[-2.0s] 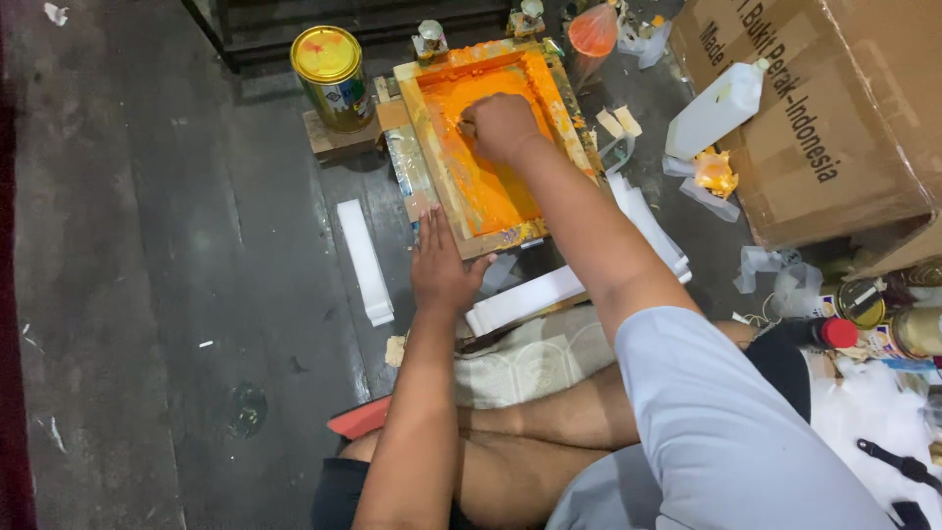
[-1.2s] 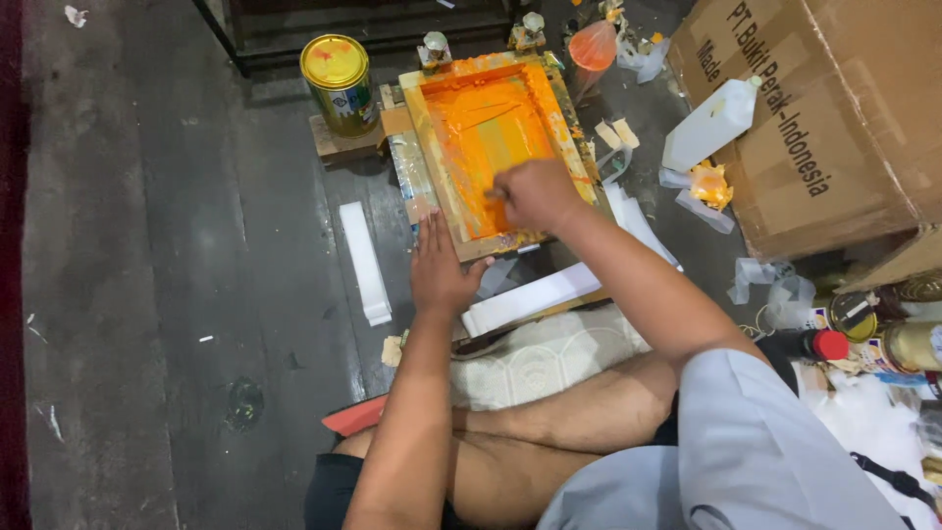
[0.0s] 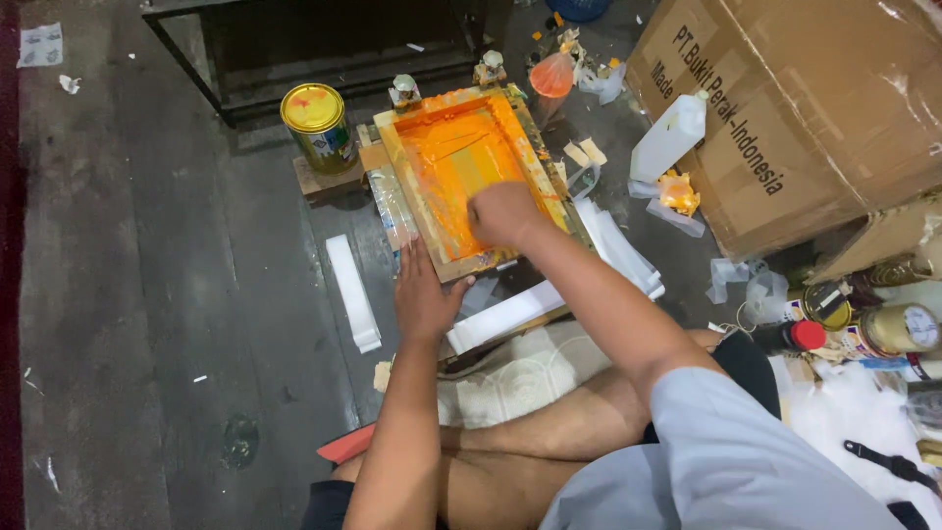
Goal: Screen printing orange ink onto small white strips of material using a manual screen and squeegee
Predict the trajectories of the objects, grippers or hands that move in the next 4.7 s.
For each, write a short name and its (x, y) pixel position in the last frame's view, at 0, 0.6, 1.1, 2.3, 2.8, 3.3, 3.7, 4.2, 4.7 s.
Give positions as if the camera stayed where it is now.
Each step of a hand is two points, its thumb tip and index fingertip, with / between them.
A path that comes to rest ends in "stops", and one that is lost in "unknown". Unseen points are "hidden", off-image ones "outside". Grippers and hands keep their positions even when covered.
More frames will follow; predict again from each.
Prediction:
wooden squeegee: (475, 221) (462, 189) (492, 236) (500, 242) (460, 168) (473, 206) (498, 245) (459, 159) (492, 233)
right hand: (479, 224)/(479, 221) (461, 190)/(453, 179) (496, 240)/(495, 236) (510, 252)/(508, 243) (466, 174)/(466, 162) (481, 211)/(476, 194) (512, 250)/(507, 237) (470, 166)/(463, 150) (507, 236)/(493, 230)

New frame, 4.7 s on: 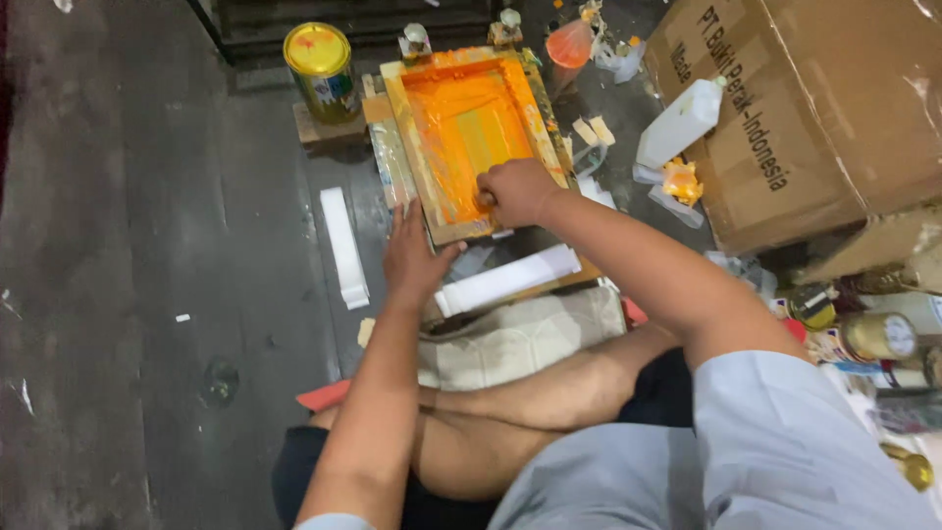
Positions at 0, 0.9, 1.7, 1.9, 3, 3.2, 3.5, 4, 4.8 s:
wooden squeegee: (486, 200) (463, 127) (480, 181) (471, 134) (485, 187) (469, 132) (458, 126) (502, 219) (566, 182)
left hand: (464, 249)/(416, 202) (464, 251)/(417, 200) (464, 256)/(420, 211) (467, 257)/(420, 205) (460, 263)/(421, 214) (469, 256)/(419, 202) (473, 249)/(414, 191) (462, 250)/(421, 209) (510, 316)/(455, 254)
right hand: (500, 205)/(487, 197) (476, 135)/(470, 130) (496, 175)/(488, 175) (487, 134)/(485, 132) (500, 194)/(502, 188) (484, 145)/(482, 138) (462, 134)/(461, 123) (515, 227)/(512, 225) (573, 194)/(557, 168)

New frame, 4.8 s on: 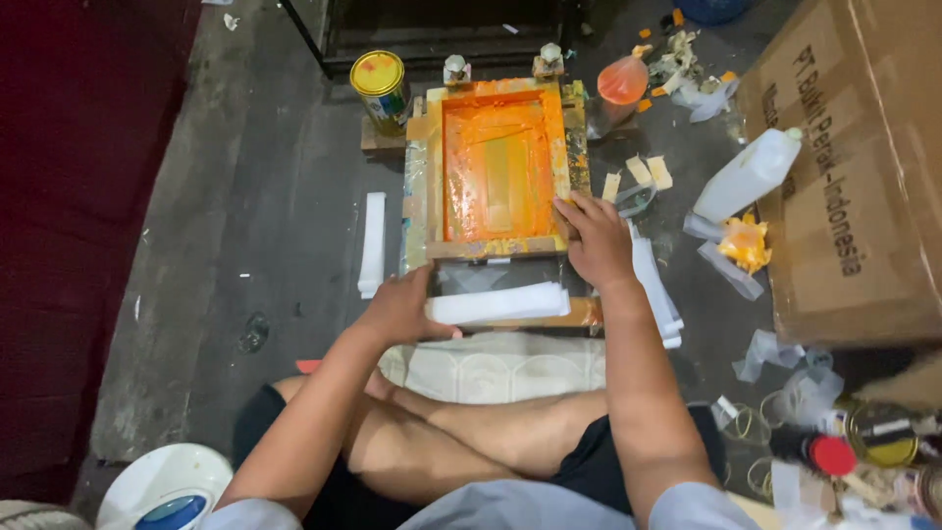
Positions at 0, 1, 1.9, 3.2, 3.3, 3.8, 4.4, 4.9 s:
wooden squeegee: (565, 218) (540, 220) (553, 194) (563, 181) (560, 184) (548, 211) (531, 213) (531, 213)
wooden printing screen frame: (496, 169) (499, 169) (496, 155) (507, 142) (506, 145) (495, 158) (473, 165) (473, 165)
translucent white strip: (499, 262) (499, 262) (499, 262) (468, 256) (472, 256) (488, 256) (506, 261) (493, 281)
left hand: (459, 333)/(431, 266) (466, 324)/(455, 280) (490, 290)/(471, 265) (433, 270)/(444, 260) (418, 262)/(431, 255) (430, 261)/(432, 253) (450, 265)/(454, 257) (440, 258)/(457, 234)
right hand: (571, 231)/(556, 203) (535, 259)/(523, 227) (524, 237)/(531, 215) (528, 219)/(556, 182) (527, 222)/(553, 185) (534, 236)/(529, 212) (474, 275)/(481, 235) (461, 276)/(461, 258)

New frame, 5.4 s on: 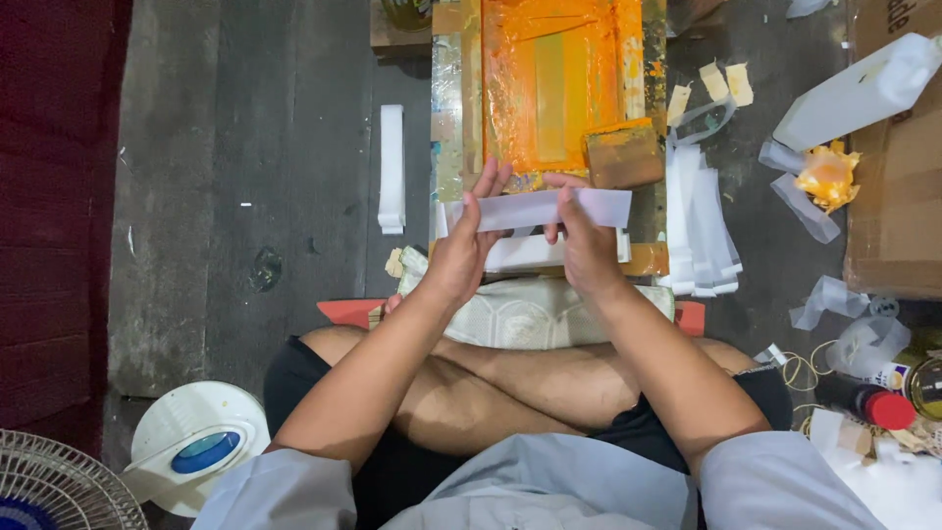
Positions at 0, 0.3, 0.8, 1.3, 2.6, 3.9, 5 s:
translucent white strip: (539, 209) (523, 200) (524, 189) (524, 185) (529, 163) (588, 202) (576, 184)
left hand: (469, 191)/(493, 158) (456, 185)/(482, 152) (439, 175)/(471, 147) (455, 170)/(468, 184) (454, 176)/(454, 170) (511, 219)/(483, 221) (496, 208)/(467, 212)
right hand: (568, 192)/(550, 178) (590, 174)/(573, 159) (619, 160)/(602, 138) (611, 160)/(603, 145) (609, 160)/(612, 156) (529, 221)/(541, 200) (580, 175)/(590, 171)

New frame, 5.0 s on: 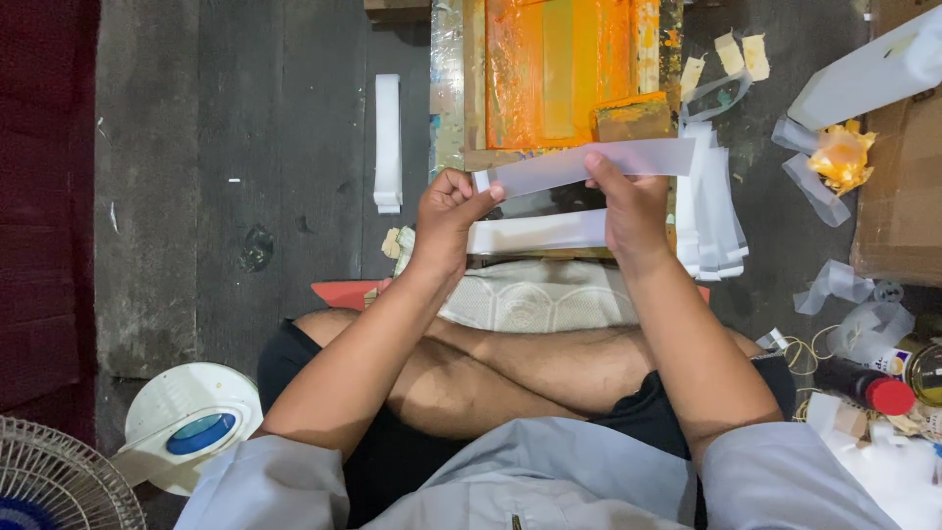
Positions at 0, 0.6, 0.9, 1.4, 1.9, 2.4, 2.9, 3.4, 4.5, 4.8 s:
translucent white strip: (583, 165) (550, 153) (520, 178) (326, 142) (345, 94) (376, 141) (377, 139) (380, 151) stops
left hand: (498, 189)/(467, 194) (471, 168)/(441, 157) (424, 199)/(397, 142) (258, 203)/(254, 193) (344, 189)/(350, 182) (375, 201)/(372, 192) (373, 198)/(371, 189) (366, 179)/(362, 177) (506, 255)/(512, 239) (512, 279)/(514, 234)
right hand: (587, 155)/(598, 151) (643, 139)/(632, 134) (625, 166)/(622, 159) (405, 86)/(396, 76) (363, 49)/(350, 49) (385, 84)/(375, 83) (383, 96)/(378, 79) (344, 182)/(333, 169) (596, 257)/(590, 225) (583, 266)/(577, 230)

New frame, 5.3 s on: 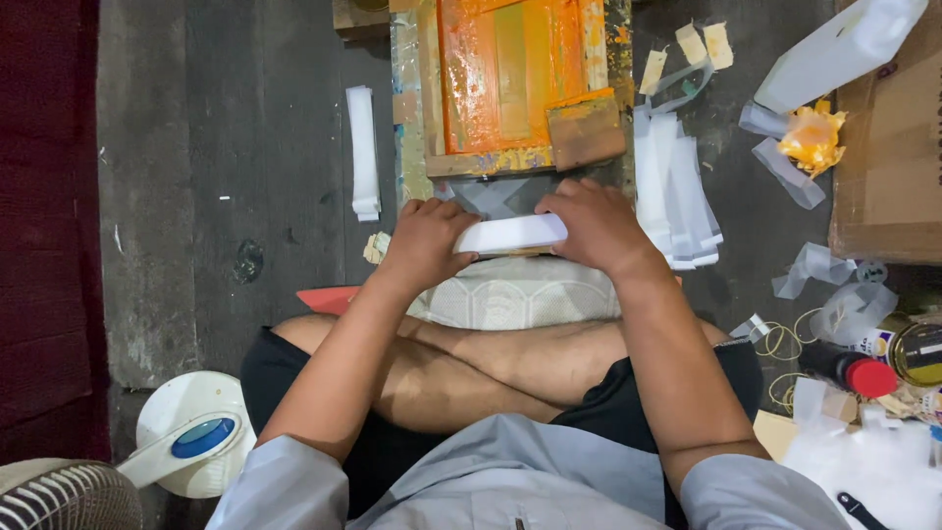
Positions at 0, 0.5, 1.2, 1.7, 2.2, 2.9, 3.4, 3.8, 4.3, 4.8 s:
translucent white strip: hidden hidden hidden hidden (524, 223) (519, 201) (524, 198) (529, 193) (534, 186) (554, 185)
left hand: (474, 258)/(477, 222) (474, 262)/(475, 228) (477, 257)/(481, 220) (472, 253)/(479, 220) (475, 249)/(476, 213) (474, 218)/(465, 192) (473, 218)/(463, 190) (467, 221)/(453, 189) (458, 212)/(443, 186) (476, 219)/(458, 195)
right hand: (554, 254)/(543, 215) (556, 256)/(552, 226) (569, 246)/(566, 215) (568, 247)/(566, 216) (568, 241)/(566, 204) (569, 210)/(572, 176) (575, 197)/(581, 170) (582, 187)/(591, 165) (595, 181)/(608, 144) (571, 193)/(575, 148)

